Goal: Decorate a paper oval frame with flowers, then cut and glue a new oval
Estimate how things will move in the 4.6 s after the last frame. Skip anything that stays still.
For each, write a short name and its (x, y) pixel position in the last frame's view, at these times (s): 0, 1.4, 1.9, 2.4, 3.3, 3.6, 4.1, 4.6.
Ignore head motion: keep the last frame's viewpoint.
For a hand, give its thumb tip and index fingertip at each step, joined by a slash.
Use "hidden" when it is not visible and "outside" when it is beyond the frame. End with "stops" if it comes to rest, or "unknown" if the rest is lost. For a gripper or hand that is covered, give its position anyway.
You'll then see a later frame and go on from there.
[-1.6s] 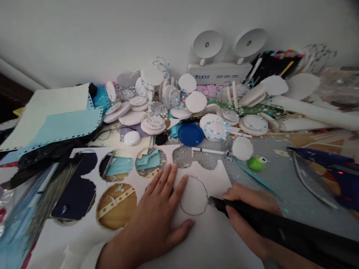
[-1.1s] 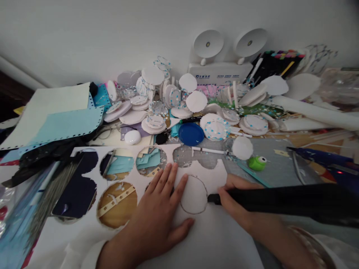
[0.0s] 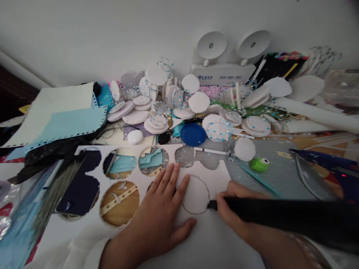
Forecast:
black utility knife: (283, 214) (258, 242) (256, 239) (265, 222) (274, 188) (277, 194) (271, 187) (280, 201)
left hand: (193, 220)/(191, 177) (198, 235)/(186, 174) (198, 237)/(186, 175) (198, 235)/(185, 174) (178, 197)/(181, 178) (181, 206)/(189, 195) (183, 211)/(191, 195) (180, 209)/(190, 186)
right hand: (215, 193)/(231, 213) (217, 224)/(205, 226) (215, 227)/(209, 220) (224, 216)/(219, 216) (228, 172)/(219, 175) (226, 173)/(220, 180) (220, 170)/(226, 188) (224, 175)/(228, 191)

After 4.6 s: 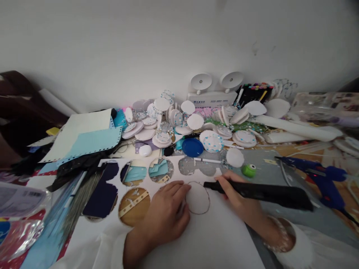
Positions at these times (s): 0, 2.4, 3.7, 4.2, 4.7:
black utility knife: (258, 192) (220, 228) hidden hidden (245, 232)
left hand: (185, 206)/(192, 188) (173, 198)/(182, 187) stops
right hand: (218, 176)/(222, 190) (201, 212)/(196, 213) unknown

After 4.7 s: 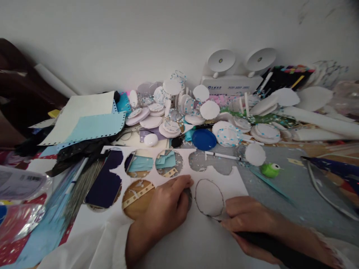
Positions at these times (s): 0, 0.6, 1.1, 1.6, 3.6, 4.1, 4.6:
black utility knife: (272, 245) (288, 232) (298, 221) (301, 199) (234, 242) (291, 219) (281, 183)
left hand: (183, 193)/(194, 184) (183, 193)/(195, 183) (183, 194)/(195, 184) (183, 193)/(195, 184) (184, 193)/(195, 182) (189, 201)/(201, 186) (211, 239)/(214, 208)
right hand: (232, 231)/(224, 239) (235, 224)/(230, 232) (244, 222)/(238, 224) (247, 201)/(247, 204) (222, 235)/(225, 251) (239, 198)/(238, 200) (236, 171)/(234, 166)

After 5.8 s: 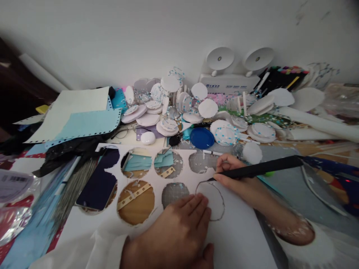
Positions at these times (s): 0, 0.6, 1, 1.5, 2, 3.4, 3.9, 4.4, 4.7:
black utility knife: (255, 170) (244, 161) (252, 160) (282, 175) (309, 216) (287, 226) (302, 217) (301, 217) (300, 211)
left hand: (213, 244)/(213, 211) (212, 245)/(214, 211) (211, 245)/(214, 212) (221, 246)/(215, 211) (224, 245)/(219, 194) (233, 246)/(217, 194) (230, 245)/(217, 193) (223, 244)/(216, 194) (224, 244)/(217, 193)
right hand: (214, 175)/(220, 168) (211, 174)/(220, 172) (215, 168)/(229, 174) (237, 161)/(249, 176) (247, 184)/(246, 180) (244, 202)/(238, 202) (243, 200)/(246, 211) (241, 196)/(246, 208) (242, 195)/(249, 207)

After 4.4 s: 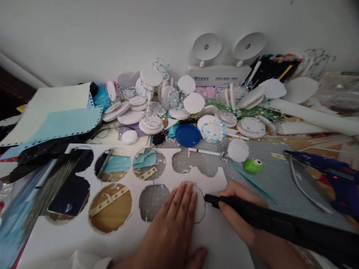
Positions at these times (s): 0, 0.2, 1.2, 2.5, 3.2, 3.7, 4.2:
black utility knife: (278, 223) (278, 216) (278, 218) (253, 193) (257, 198) (255, 192) (251, 183)
left hand: (202, 248)/(198, 195) (202, 248)/(198, 194) (204, 251)/(199, 196) (187, 247)/(197, 195) (192, 255)/(197, 193) (193, 266)/(197, 194) (192, 266)/(198, 194)
right hand: (220, 199)/(225, 212) (221, 198)/(228, 210) (212, 200)/(224, 215) (216, 205)/(218, 216) (208, 217)/(213, 214) (211, 208)/(220, 205) (216, 196)/(227, 198)

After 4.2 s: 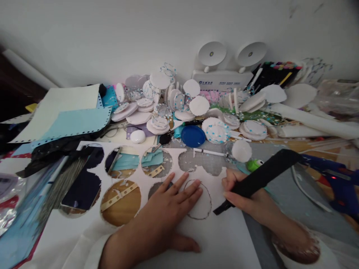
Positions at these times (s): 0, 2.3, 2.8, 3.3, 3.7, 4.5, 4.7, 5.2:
black utility knife: (256, 179) (241, 249) (215, 244) (216, 245) (218, 245) (266, 262) (253, 233) (225, 181)
white foam board with round cutouts: (150, 220) (149, 223) (149, 222) (149, 222) (147, 222) (142, 225) stops
left hand: (200, 257)/(204, 191) (202, 250)/(193, 178) (203, 248)/(194, 179) (205, 250)/(195, 177) (195, 257)/(195, 183) (189, 251)/(183, 171) stops
right hand: (222, 192)/(233, 194) (218, 236)/(206, 233) (213, 236)/(222, 257) unknown

